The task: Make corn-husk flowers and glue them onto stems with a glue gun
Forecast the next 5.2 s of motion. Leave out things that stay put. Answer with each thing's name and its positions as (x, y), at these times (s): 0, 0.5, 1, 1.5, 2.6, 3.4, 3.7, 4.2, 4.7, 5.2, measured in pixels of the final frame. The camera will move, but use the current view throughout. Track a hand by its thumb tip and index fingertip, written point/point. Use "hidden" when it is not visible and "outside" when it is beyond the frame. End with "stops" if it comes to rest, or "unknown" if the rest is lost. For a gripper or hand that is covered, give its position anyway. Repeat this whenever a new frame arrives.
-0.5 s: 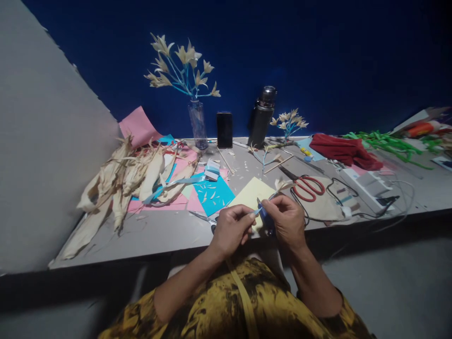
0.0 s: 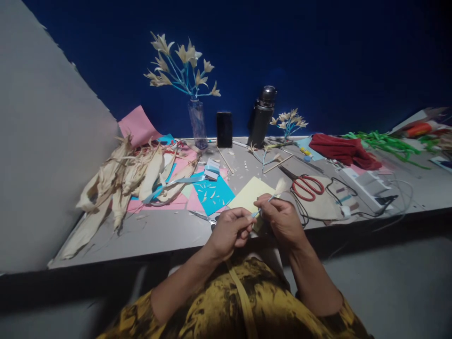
blue glue gun: (266, 220) (266, 220) (266, 220) (266, 220) (269, 215) (295, 202) (284, 214) stops
single corn-husk flower on stem: (272, 198) (270, 195) (270, 195) (270, 196) (252, 186) (248, 185) (258, 185) stops
left hand: (257, 217)/(253, 222) (256, 217)/(254, 223) (254, 217)/(254, 225) (255, 219)/(252, 226) (246, 206)/(243, 212) (248, 202)/(241, 207) (251, 204)/(249, 206) (252, 202)/(250, 205) stops
right hand: (262, 203)/(256, 207) (261, 200)/(260, 207) (257, 204)/(265, 217) (254, 208)/(261, 219) (270, 215)/(270, 214) (297, 216)/(289, 204) (288, 226)/(275, 216) (289, 224)/(276, 218) stops

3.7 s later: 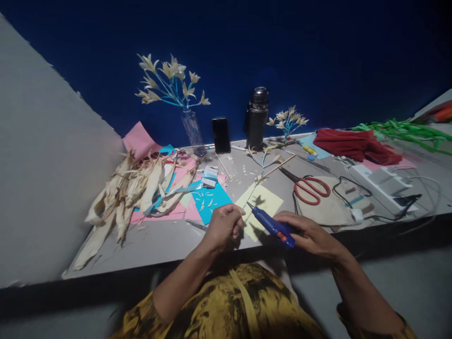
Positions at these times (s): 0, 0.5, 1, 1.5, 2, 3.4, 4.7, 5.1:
blue glue gun: (274, 226) (273, 225) (275, 225) (277, 224) (276, 223) (274, 221) (268, 219) (270, 220)
single corn-husk flower on stem: (251, 192) (253, 191) (252, 191) (251, 192) (252, 192) (256, 192) (217, 193) (160, 199)
left hand: (244, 213)/(242, 215) (245, 211)/(244, 214) (246, 210)/(244, 214) (247, 212)/(244, 215) (244, 212)/(242, 215) (236, 215)/(238, 221) (211, 214)/(206, 218) (161, 219)/(156, 224)
right hand: (284, 236)/(270, 225) (285, 233)/(272, 227) (286, 232)/(274, 226) (285, 232)/(274, 225) (285, 231)/(275, 226) (284, 228)/(274, 225) (276, 227)/(271, 213) (220, 219)/(222, 224)

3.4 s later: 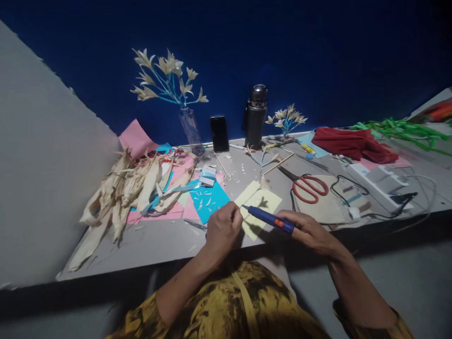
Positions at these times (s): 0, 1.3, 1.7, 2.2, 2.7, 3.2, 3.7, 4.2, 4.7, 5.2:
single corn-husk flower on stem: (254, 191) (215, 191) (157, 198) (140, 198) (161, 195) (195, 198) (219, 198) (225, 202) (227, 203) (228, 204)
small corn-husk piece: hidden (230, 238) (230, 238) (230, 238) (230, 239) (235, 228) (222, 227) (216, 224) (219, 231) (217, 229)
left hand: (234, 214)/(237, 220) (209, 213)/(205, 218) (158, 219)/(154, 224) (143, 219)/(138, 227) (163, 214)/(158, 219) (191, 219)/(188, 224) (210, 222)/(208, 228) (213, 224)/(210, 231) (215, 226)/(211, 233) (220, 227)/(214, 240)
right hand: (283, 227)/(273, 224) (274, 226)/(270, 212) (218, 218)/(221, 223) (229, 219)/(232, 225) (233, 238)/(234, 238) (235, 230)/(238, 234) (218, 222)/(225, 228) (213, 224)/(215, 227) (216, 228)/(216, 230) (219, 224)/(221, 233)

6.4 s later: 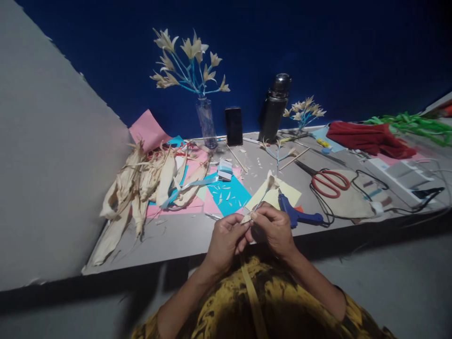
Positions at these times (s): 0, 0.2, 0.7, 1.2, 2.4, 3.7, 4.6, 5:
single corn-husk flower on stem: (263, 195) (259, 194) (259, 194) (234, 190) (240, 182) (234, 186) stops
small corn-husk piece: (246, 218) (244, 216) (240, 217) (238, 215) hidden hidden hidden hidden
left hand: (252, 221)/(248, 230) (248, 217)/(245, 227) (242, 220)/(243, 223) (232, 216)/(230, 221) (250, 202)/(245, 207) (242, 205)/(239, 206) (244, 207)/(239, 208) (244, 209)/(247, 211)
right hand: (253, 213)/(253, 223) (250, 215)/(247, 221) (244, 218)/(250, 225) (246, 212)/(240, 212) (246, 225)/(249, 229) (243, 227)/(248, 230) stops

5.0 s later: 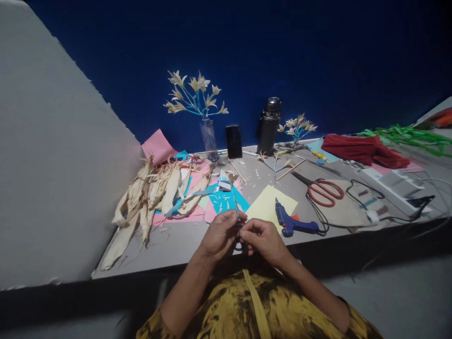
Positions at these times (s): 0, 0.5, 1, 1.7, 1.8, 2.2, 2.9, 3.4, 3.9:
single corn-husk flower on stem: (234, 194) (228, 195) (229, 196) (233, 197) (228, 195) (228, 189) (217, 178) (234, 169) (243, 177)
branched corn-husk flower sprig: (275, 167) (275, 167) (275, 167) (275, 167) (275, 167) (275, 167) (289, 151) (252, 173) (254, 176)
left hand: (240, 215)/(243, 218) (243, 216)/(240, 219) (243, 217)/(238, 223) (240, 214)/(238, 221) (235, 212)/(233, 218) (235, 206)/(231, 211) (231, 195)/(228, 205) (246, 187)/(245, 192) (246, 195)/(248, 200)
right hand: (240, 233)/(244, 237) (239, 232)/(247, 236) (239, 235)/(241, 241) (250, 235)/(250, 236) (267, 224)/(268, 228) (278, 167)/(278, 167) (283, 174)/(285, 176) (246, 199)/(246, 201) (247, 199)/(246, 205)

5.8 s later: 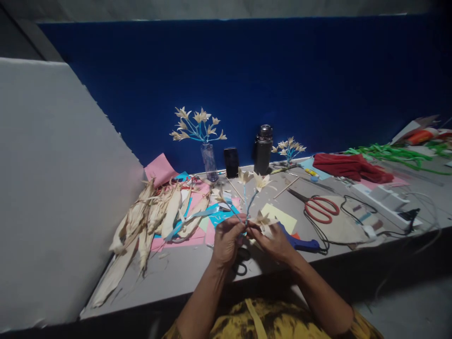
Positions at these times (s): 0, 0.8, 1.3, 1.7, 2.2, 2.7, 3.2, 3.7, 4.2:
left hand: (246, 222)/(244, 224) (248, 225)/(245, 223) (246, 221)/(239, 221) (244, 221)/(240, 226) (244, 221)/(238, 224) (242, 220)/(235, 222) (243, 220)/(235, 224) (243, 220)/(236, 225) (241, 216)/(236, 221)

